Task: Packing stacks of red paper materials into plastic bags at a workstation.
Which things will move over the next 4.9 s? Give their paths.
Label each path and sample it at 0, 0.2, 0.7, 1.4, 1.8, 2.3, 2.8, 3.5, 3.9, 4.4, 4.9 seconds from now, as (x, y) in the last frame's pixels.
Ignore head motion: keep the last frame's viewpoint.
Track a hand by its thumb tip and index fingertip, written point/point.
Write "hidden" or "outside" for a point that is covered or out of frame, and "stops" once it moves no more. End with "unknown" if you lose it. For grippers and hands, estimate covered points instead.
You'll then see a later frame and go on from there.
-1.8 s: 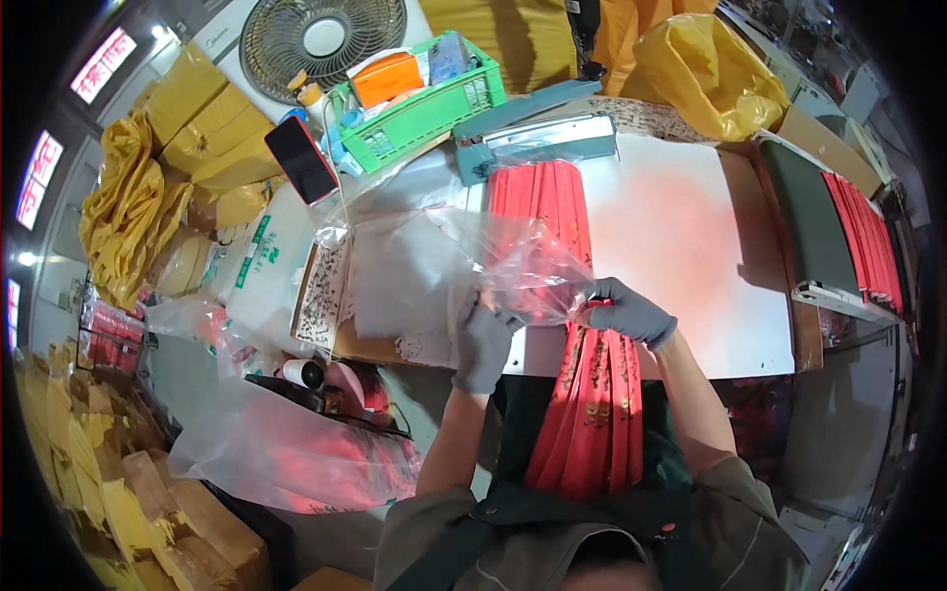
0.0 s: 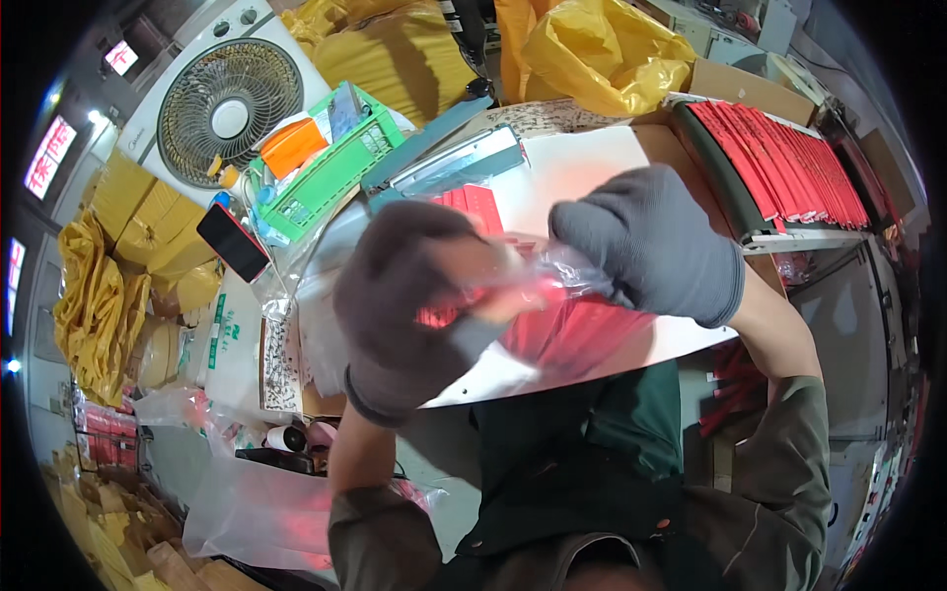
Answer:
bundle of red paper sleeves: (570, 322) (482, 279) (455, 222) (447, 252) (401, 357) (168, 497) outside (281, 550) (292, 563) hidden hidden
bagged pack of red paper sleeves: (466, 214) (466, 214) (466, 214) (466, 214) (400, 469) (250, 519) (219, 570) outside hidden hidden hidden
clear plastic bag: (555, 303) (488, 274) (478, 252) (472, 248) (440, 317) (227, 358) (174, 463) (323, 511) hidden hidden hidden
large translucent plastic sack: (274, 514) (274, 514) (274, 514) (274, 514) (274, 514) (295, 525) (305, 533) (279, 527) stops
bundle of red paper sleeves: (777, 165) (777, 165) (777, 165) (777, 165) (777, 165) (777, 165) (777, 165) (777, 165) (777, 165) (683, 185) (625, 206)
left hand: (524, 276)/(494, 260) (492, 260)/(484, 231) (427, 203)/(436, 202) (425, 225)/(410, 227) (374, 318)/(403, 311) (216, 522)/(232, 538) (245, 576)/(221, 552) (239, 582)/(197, 577) outside (564, 304)/(571, 263) (583, 190)/(557, 168)
right hand: (564, 276)/(556, 224) (453, 150)/(468, 116) (470, 111)/(482, 104) (489, 187)/(497, 141) (477, 295)/(449, 303) (191, 353)/(185, 358) (159, 495)/(158, 489) (308, 519)/(289, 506) (334, 312)/(327, 288) (710, 135)/(728, 117) (644, 185)/(669, 156)

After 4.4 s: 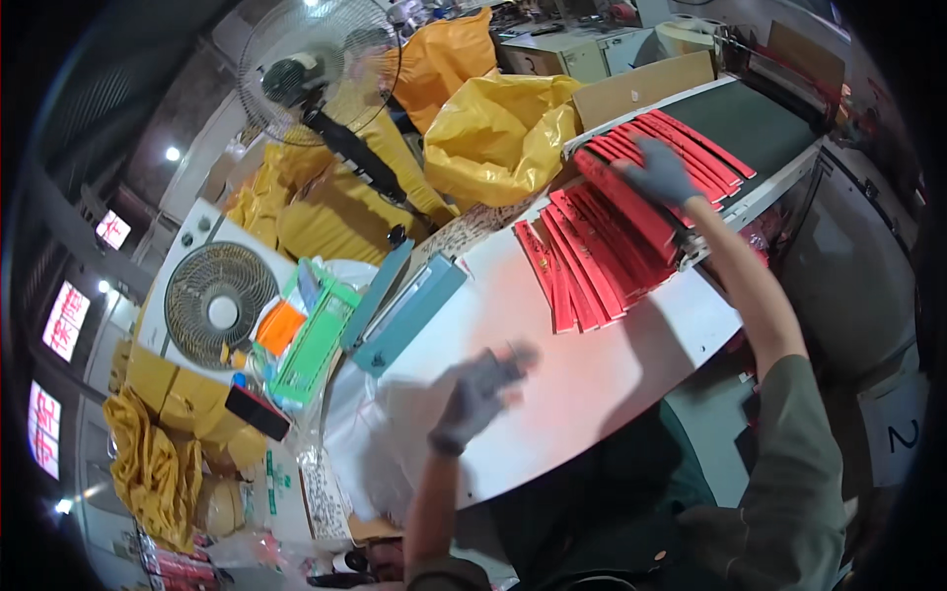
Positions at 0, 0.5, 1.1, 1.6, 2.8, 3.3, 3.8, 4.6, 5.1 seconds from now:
bundle of red paper sleeves: (621, 222) (573, 268) (577, 396) (519, 402) (541, 499) (549, 500) (548, 509) (361, 439) (406, 432)
clear plastic bag: hidden hidden hidden hidden (375, 448) (362, 457) (405, 448) (367, 422) (390, 418)
left hand: (508, 399)/(512, 359) (527, 276)/(499, 265) (558, 393)/(552, 377) (518, 440)/(523, 405) (369, 460)/(360, 459) (387, 465)/(392, 464) (498, 462)/(491, 458) (282, 409)/(287, 416) (384, 421)/(348, 405)
right hand: (611, 166)/(623, 134) (573, 249)/(588, 207) (577, 384)/(583, 336) (550, 463)/(534, 340) (476, 454)/(472, 457) (479, 450)/(463, 443) (474, 448)/(457, 412) (488, 353)/(495, 341) (435, 392)/(409, 373)

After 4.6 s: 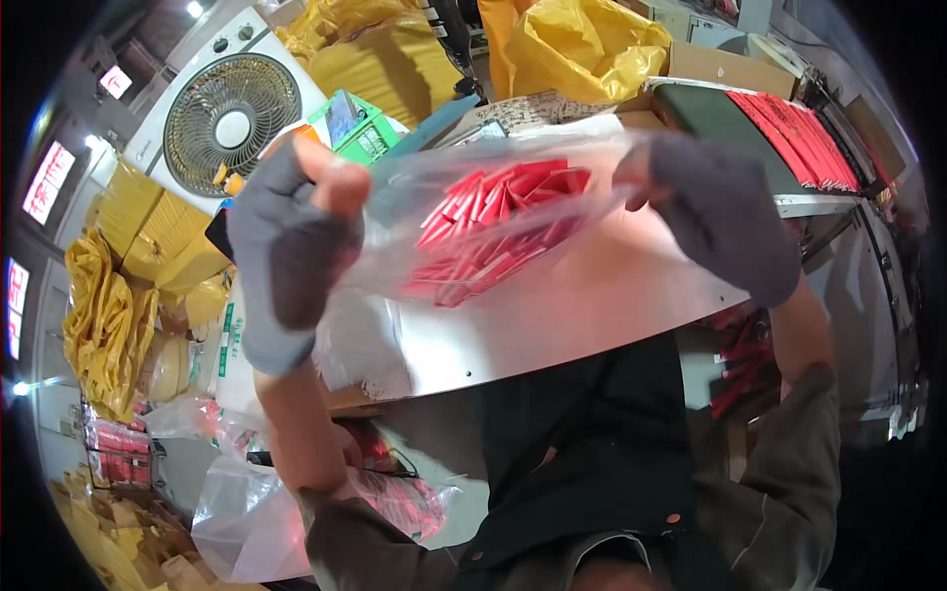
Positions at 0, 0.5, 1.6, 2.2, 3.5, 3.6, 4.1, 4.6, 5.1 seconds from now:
bundle of red paper sleeves: (496, 225) (498, 255) (476, 228) (474, 256) (460, 250) stops
clear plastic bag: (488, 214) (483, 240) (471, 227) (470, 254) (458, 246) stops
bundle of red paper sleeves: (792, 140) (792, 140) (792, 140) (778, 110) (700, 121) (669, 137) (646, 169) (600, 345) (583, 248)
teal heat sealer: (436, 140) (436, 140) (420, 157) (436, 161) stops
left hand: (354, 176)/(348, 196) (463, 240)/(433, 203) (421, 210)/(449, 200) (464, 233)/(446, 194) (601, 170)/(577, 149) (596, 170)/(568, 150) (612, 177)/(596, 164) (613, 364)/(593, 323) (598, 318)/(518, 206)
right hand: (632, 189)/(645, 179) (517, 230)/(498, 198) (447, 116)/(457, 107) (695, 79)/(707, 88) (699, 148)/(713, 136) (659, 166)/(683, 157) (612, 175)/(644, 159) (611, 387)/(618, 301) (629, 296)/(641, 123)

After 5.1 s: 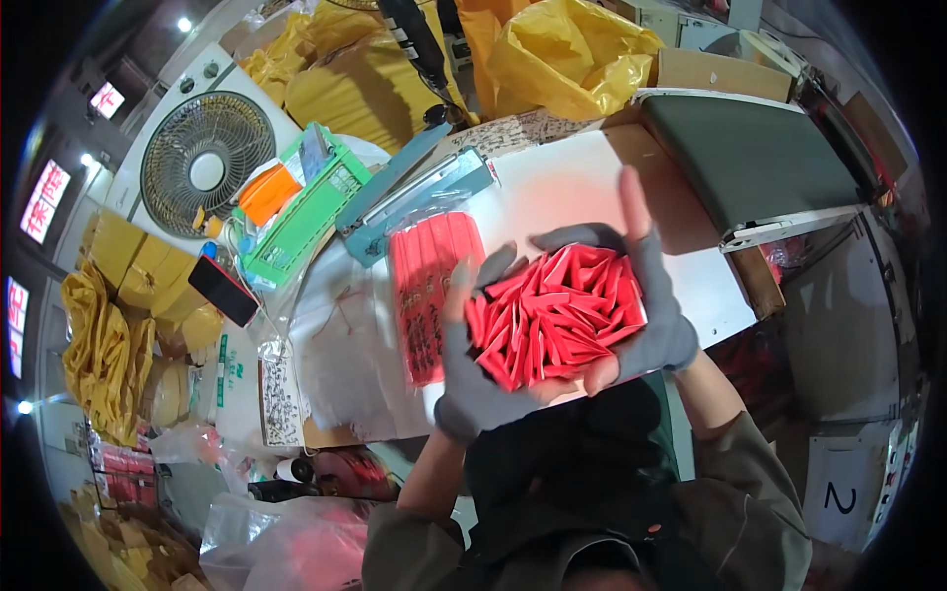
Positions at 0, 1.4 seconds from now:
bundle of red paper sleeves: (552, 313) (516, 444)
left hand: (569, 381)/(485, 266) (320, 360)/(318, 353)
right hand: (589, 386)/(617, 173) (476, 371)/(468, 373)

